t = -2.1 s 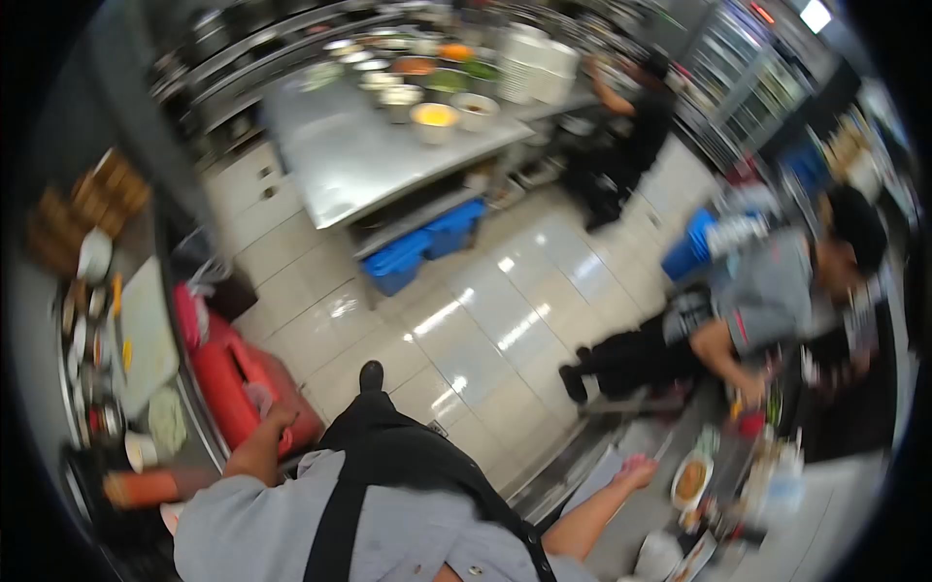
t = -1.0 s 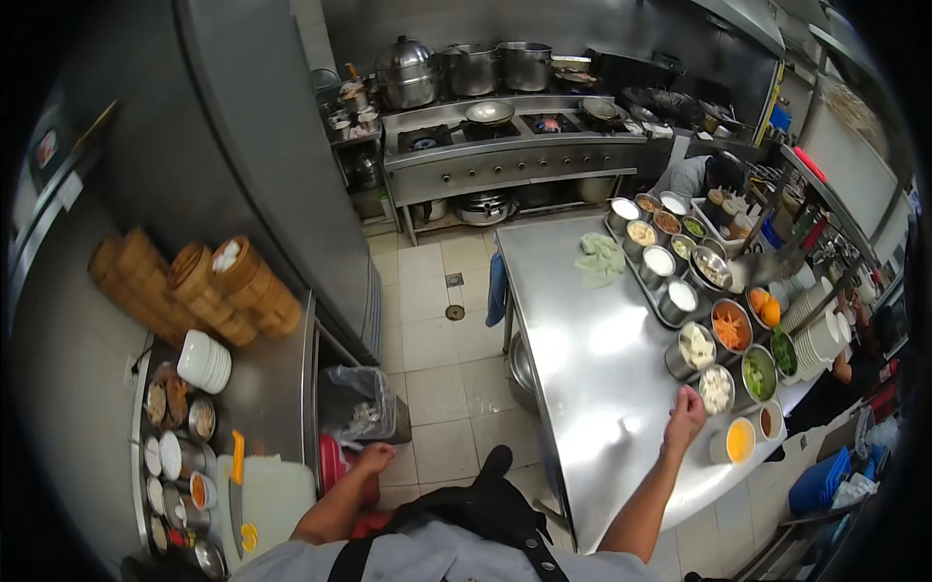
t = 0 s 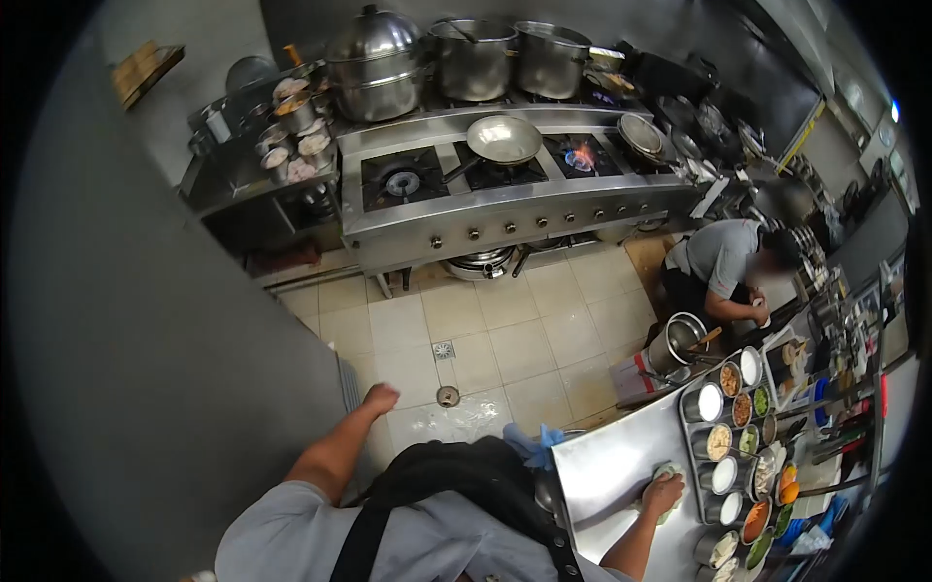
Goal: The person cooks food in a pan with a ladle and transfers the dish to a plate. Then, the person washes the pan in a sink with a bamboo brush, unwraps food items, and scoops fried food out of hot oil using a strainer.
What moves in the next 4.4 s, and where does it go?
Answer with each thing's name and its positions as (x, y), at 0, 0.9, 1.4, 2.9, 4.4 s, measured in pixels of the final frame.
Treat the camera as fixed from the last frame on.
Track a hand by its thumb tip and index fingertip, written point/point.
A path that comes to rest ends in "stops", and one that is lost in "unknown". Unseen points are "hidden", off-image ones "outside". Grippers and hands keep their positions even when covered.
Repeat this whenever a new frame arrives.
light green cloth: (664, 486) (688, 335) hidden hidden hidden
long-handled wire mesh strainer: (641, 134) (641, 134) (641, 134) (645, 133) (630, 78)
stove burner knob: (542, 221) (542, 221) (569, 228) hidden hidden
left hand: (398, 395)/(396, 399) (481, 177)/(482, 181) (517, 142)/(516, 146) (542, 303)/(545, 308) (586, 261)/(588, 267)
right hand: (667, 476)/(676, 478) (566, 222)/(575, 221) (566, 218)/(574, 223) (694, 175)/(696, 180) (660, 101)/(657, 100)

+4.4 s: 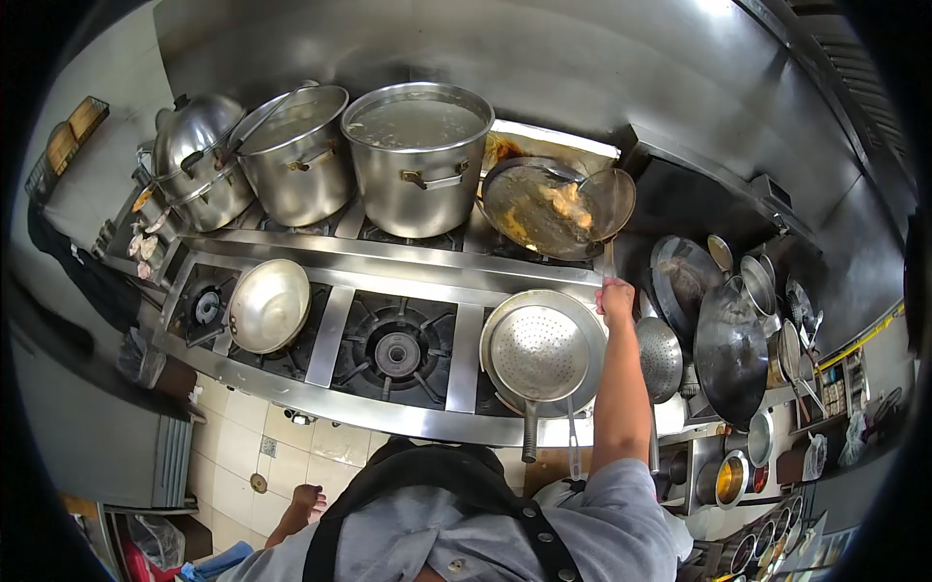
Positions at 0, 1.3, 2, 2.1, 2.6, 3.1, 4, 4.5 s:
long-handled wire mesh strainer: (601, 204) (573, 207) (592, 325) (577, 348) (599, 329) (622, 255) (572, 201) (539, 202)
left hand: (321, 489)/(324, 495) (331, 512)/(331, 514) (251, 474)/(254, 477) (251, 470)/(253, 474) (252, 445)/(254, 448) (264, 458)/(265, 460) (312, 508)/(316, 513) (308, 496)/(310, 499)
right hand: (608, 286)/(603, 282) (583, 285)/(583, 277) (525, 442)/(521, 435) (509, 454)/(506, 447) (499, 469)/(512, 454) (562, 395)/(559, 386) (570, 284)/(565, 278) (540, 286)/(536, 282)

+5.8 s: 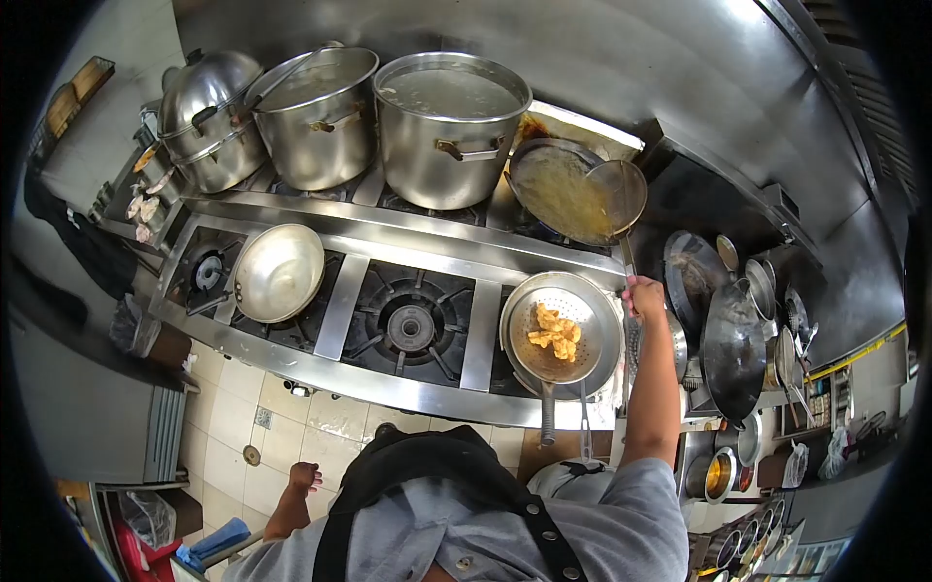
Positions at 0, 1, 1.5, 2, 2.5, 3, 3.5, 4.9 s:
long-handled wire mesh strainer: (612, 198) (561, 190) (637, 189) (680, 215) (658, 182) (614, 187) (519, 318) hidden
left hand: (316, 464)/(319, 469) (314, 465)/(316, 469) (318, 453)/(321, 457) (333, 467)/(335, 471) (347, 480)/(350, 485) (340, 498)/(344, 501) (247, 473)/(252, 488) unknown
right hand: (634, 285)/(628, 280) (602, 293)/(597, 285) (635, 292)/(639, 291) (671, 297)/(672, 290) (664, 286)/(665, 280) (622, 295)/(622, 288) (511, 447)/(520, 432) (125, 348)/(127, 344)

